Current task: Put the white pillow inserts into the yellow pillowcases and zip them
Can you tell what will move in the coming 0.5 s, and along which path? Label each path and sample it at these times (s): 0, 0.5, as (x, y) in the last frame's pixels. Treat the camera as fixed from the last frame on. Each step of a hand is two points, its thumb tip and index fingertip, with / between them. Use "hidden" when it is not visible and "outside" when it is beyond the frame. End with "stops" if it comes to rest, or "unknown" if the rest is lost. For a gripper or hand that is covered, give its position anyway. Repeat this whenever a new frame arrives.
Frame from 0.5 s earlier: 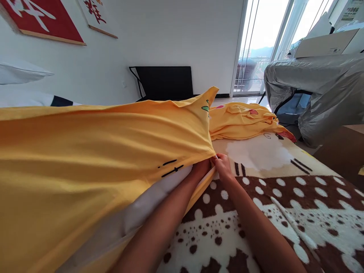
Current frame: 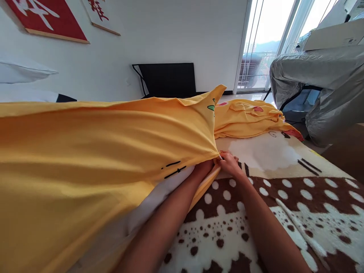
yellow pillowcase with carrot print: (100, 167) (87, 166)

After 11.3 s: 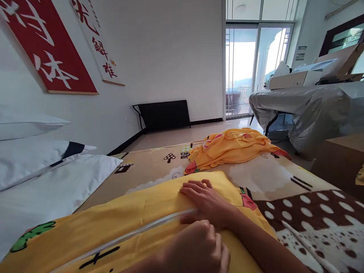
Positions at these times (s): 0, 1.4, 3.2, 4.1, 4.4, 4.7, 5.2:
yellow pillowcase with carrot print: (148, 227) (154, 237) (165, 247) (171, 247) (171, 247) (169, 250) (170, 252)
white pillow insert: (136, 231) (149, 219) hidden (152, 220) (152, 219) (149, 223) (152, 224)
left hand: (217, 255)/(213, 255) (224, 209)/(225, 209) unknown
right hand: (181, 219)/(180, 195) (207, 190)/(199, 184) (220, 176)/(212, 171) (226, 174)/(217, 167) (221, 175)/(214, 172) (223, 176)/(216, 172) (224, 177)/(216, 170)

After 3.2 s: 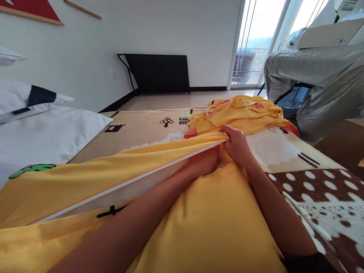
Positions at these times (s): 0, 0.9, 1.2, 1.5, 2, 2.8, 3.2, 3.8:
yellow pillowcase with carrot print: (159, 209) (167, 209) (167, 209) (164, 212) (166, 213) (159, 217) (161, 214) (164, 218)
white pillow insert: hidden (135, 190) (136, 189) (130, 194) (137, 194) (124, 203) (126, 198) (132, 200)
right hand: (227, 143)/(217, 137) (234, 142)/(224, 134) (229, 143)/(220, 138) (231, 144)/(223, 138) (231, 145)/(222, 136) (230, 143)/(224, 137) stops

